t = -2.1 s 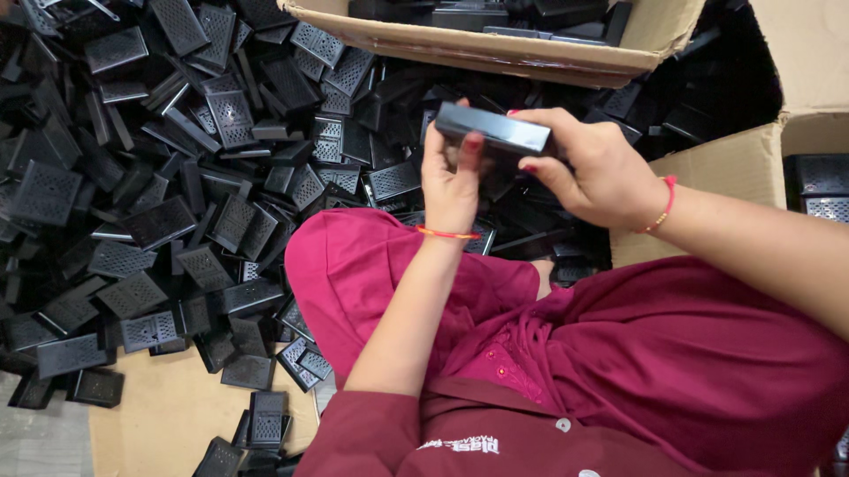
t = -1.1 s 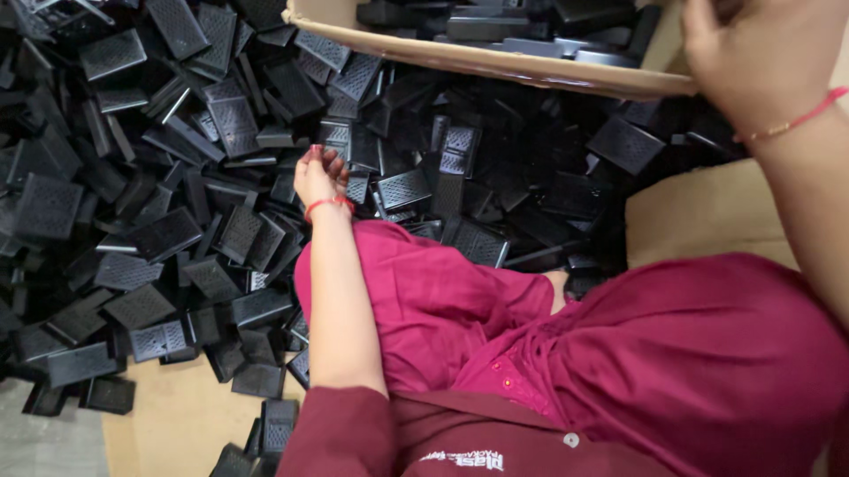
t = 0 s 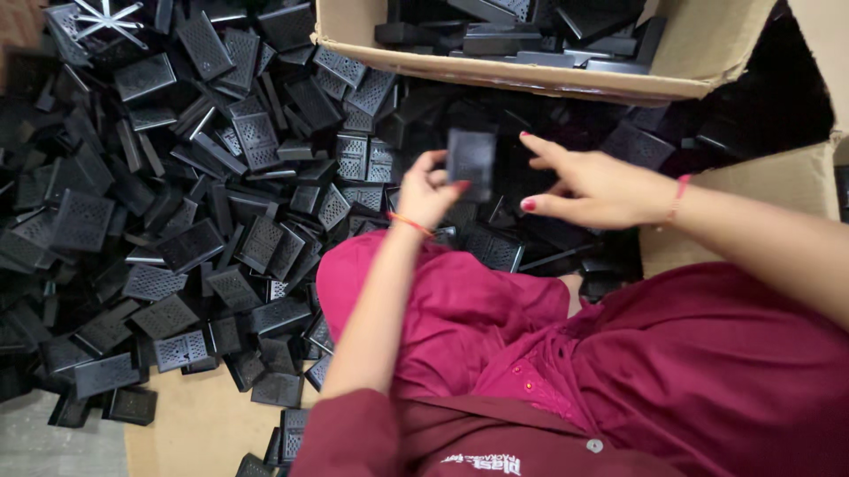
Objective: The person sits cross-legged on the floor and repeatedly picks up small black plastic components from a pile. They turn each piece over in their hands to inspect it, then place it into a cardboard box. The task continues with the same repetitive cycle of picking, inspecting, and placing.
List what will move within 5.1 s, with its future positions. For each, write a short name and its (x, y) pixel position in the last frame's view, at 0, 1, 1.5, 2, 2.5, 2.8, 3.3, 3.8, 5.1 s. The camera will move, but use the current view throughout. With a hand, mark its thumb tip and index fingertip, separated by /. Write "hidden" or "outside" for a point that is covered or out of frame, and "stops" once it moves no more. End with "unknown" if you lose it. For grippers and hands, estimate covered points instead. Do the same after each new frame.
black perforated case half: (470, 164) (583, 171) (557, 130) (549, 152) (549, 155) (551, 157) (548, 159) (537, 175) hidden
black perforated case half: hidden (476, 153) (496, 147) (515, 155) (519, 158) (522, 159) (521, 163) (527, 190) hidden
left hand: (471, 186)/(459, 157) (464, 153)/(458, 140) (468, 150)/(492, 100) (553, 209)/(505, 105) (555, 216)/(512, 115) (556, 215)/(513, 122) (557, 219)/(510, 125) (501, 196)/(489, 121) (348, 139)/(348, 136)
right hand: (533, 208)/(529, 132) (580, 188)/(549, 142) (555, 184)/(533, 117) (564, 206)/(535, 157) (577, 202)/(541, 163) (579, 203)/(540, 162) (581, 202)/(536, 170) (557, 259)/(546, 139) unknown

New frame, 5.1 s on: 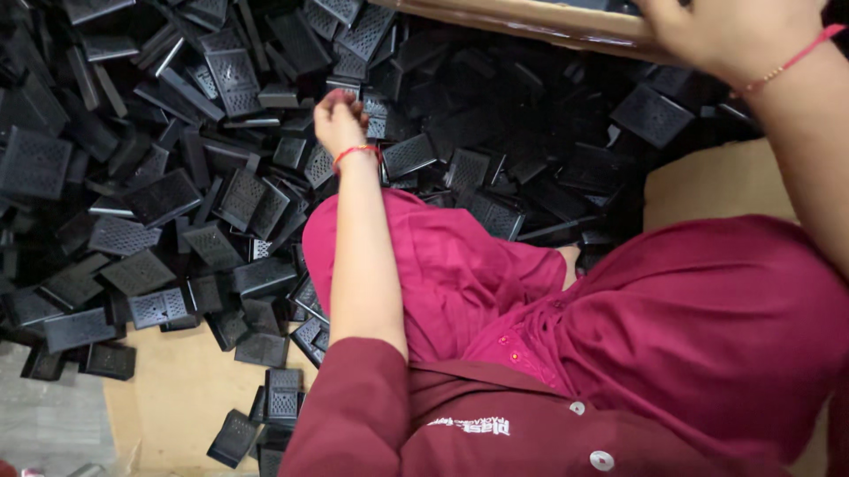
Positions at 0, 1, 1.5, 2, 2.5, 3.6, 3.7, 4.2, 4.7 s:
black perforated case half: hidden (556, 123) (567, 148) (698, 33) (718, 8) (584, 101) (583, 103) (572, 107) (539, 107)
black perforated case half: hidden hidden hidden hidden (549, 94) (548, 94) (546, 96) (542, 107) (531, 131)
left hand: (337, 85)/(337, 83) (554, 142)/(559, 129) (453, 103)/(454, 100) (433, 144)/(428, 130) (517, 129)/(516, 80) (560, 144)/(544, 39) (564, 144)/(550, 40) (567, 155)/(542, 51) (467, 120)/(521, 54)

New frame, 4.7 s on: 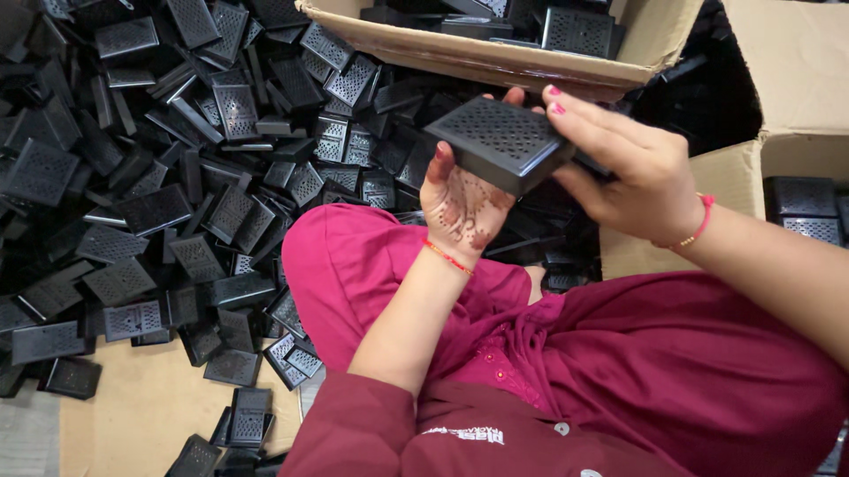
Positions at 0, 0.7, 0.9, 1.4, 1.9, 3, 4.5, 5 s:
black perforated case half: (501, 138) (485, 168) (497, 122) (593, 52) hidden hidden hidden hidden
black perforated case half: (496, 158) (485, 159) (497, 117) hidden hidden hidden hidden hidden
black perforated case half: hidden hidden hidden hidden hidden (596, 186) (537, 132) (518, 143)
black perforated case half: hidden hidden hidden hidden hidden hidden (511, 133) (507, 155)
left hand: (441, 148)/(488, 98) (445, 178)/(450, 160) (418, 157)/(426, 135) (311, 126)/(318, 127) (433, 140)/(416, 100) (435, 126)/(415, 105) (530, 167)/(498, 76) (479, 154)/(481, 78)
right hand: (551, 167)/(549, 107) (524, 210)/(508, 142) (550, 153)/(540, 106) (623, 45)/(640, 46) (582, 170)/(566, 112) (596, 194)/(565, 160) (552, 174)/(526, 119) (532, 211)/(527, 122)

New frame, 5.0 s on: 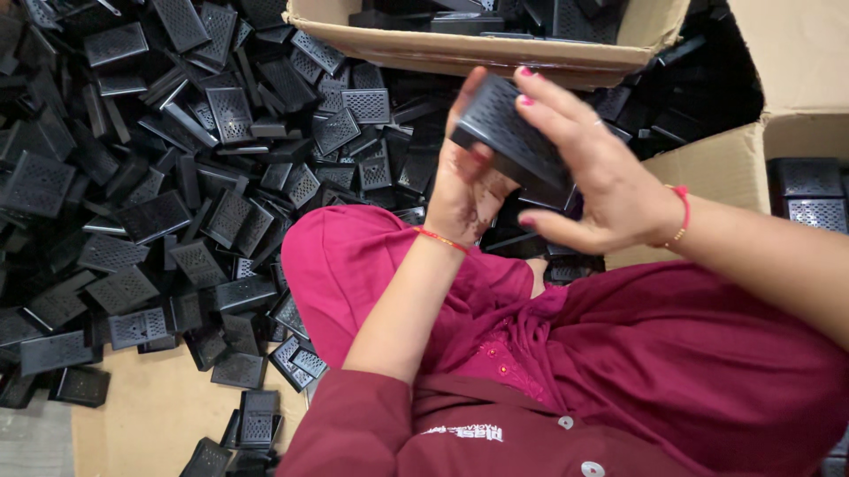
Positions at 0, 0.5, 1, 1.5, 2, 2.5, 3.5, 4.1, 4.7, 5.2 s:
black perforated case half: (515, 135) (461, 160) hidden hidden hidden hidden hidden hidden hidden hidden
black perforated case half: (504, 148) (461, 149) hidden hidden hidden hidden hidden hidden hidden hidden
black perforated case half: hidden hidden hidden (378, 160) (493, 181) (532, 176) (545, 86) (526, 117) stops
black perforated case half: hidden hidden hidden hidden hidden (382, 121) (494, 108) (482, 117) (511, 119) (515, 122)
left hand: (476, 148)/(475, 71) (423, 168)/(425, 139) (327, 126)/(329, 128) (407, 182)/(375, 157) (479, 217)/(481, 156) (395, 121)/(375, 107) (494, 143)/(478, 103) (505, 160)/(457, 77) (528, 160)/(483, 81) (535, 159)/(485, 83)
right hand: (531, 204)/(523, 114) (519, 192)/(499, 154) (597, 47)/(619, 57) (562, 95)/(584, 60) (520, 210)/(488, 134) (539, 204)/(508, 149) (540, 112)/(540, 53) (527, 156)/(527, 72) (543, 143)/(530, 74) (558, 137)/(537, 76)

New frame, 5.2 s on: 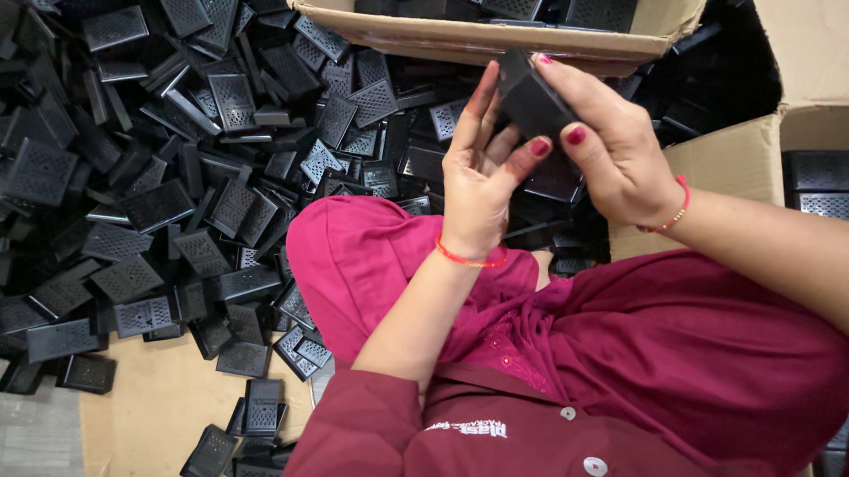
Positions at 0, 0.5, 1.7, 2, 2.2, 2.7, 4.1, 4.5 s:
black perforated case half: (541, 106) (510, 106) hidden hidden hidden hidden hidden hidden
black perforated case half: (523, 111) (501, 114) hidden hidden hidden hidden hidden hidden
black perforated case half: hidden hidden (468, 127) (468, 127) (474, 132) (520, 184) (534, 160) hidden
black perforated case half: hidden hidden hidden hidden hidden hidden (433, 150) (517, 164)
left hand: (542, 150)/(493, 71) (491, 122)/(464, 68) (340, 121)/(342, 121) (393, 125)/(386, 118) (469, 158)/(458, 118) (513, 228)/(530, 173) (433, 155)/(431, 114) (509, 167)/(511, 137)
right hand: (567, 127)/(547, 64) (538, 162)/(534, 91) unknown

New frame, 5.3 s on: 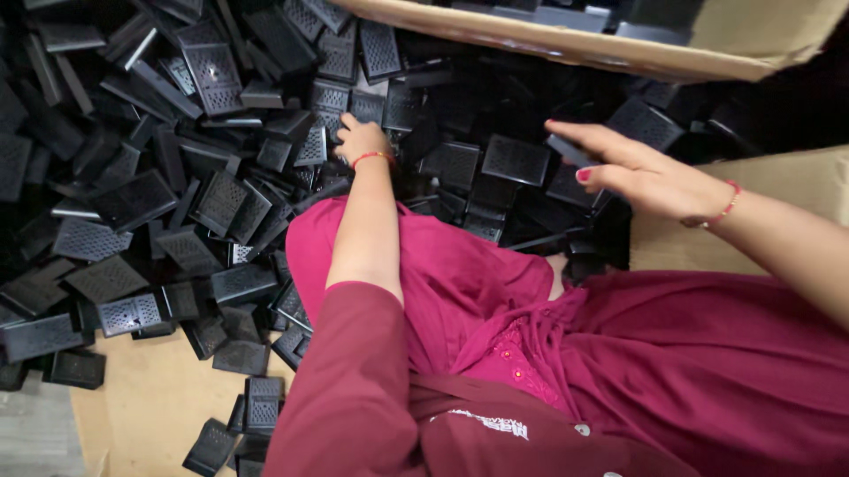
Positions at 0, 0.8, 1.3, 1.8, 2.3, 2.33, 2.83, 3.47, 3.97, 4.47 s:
black perforated case half: (576, 154) (530, 131) (570, 119) (560, 114) (555, 120) (555, 119) (564, 125) (509, 116) hidden hidden
black perforated case half: hidden (508, 139) (535, 117) (531, 112) (526, 118) (527, 118) (532, 125) (502, 132) hidden hidden
left hand: (376, 126)/(367, 126) (449, 66)/(482, 60) (534, 128)/(518, 44) (549, 155)/(531, 50) (551, 166)/(527, 58) (553, 166)/(528, 58) (557, 179)/(527, 71) (449, 118)/(474, 66) (305, 75)/(311, 64) (368, 104)/(361, 91)
right hand: (584, 178)/(552, 126) (543, 152)/(530, 87) (584, 156)/(562, 92) (588, 161)/(557, 99) (588, 168)/(553, 112) (588, 168)/(554, 112) (589, 185)/(553, 122) (565, 153)/(559, 112) unknown

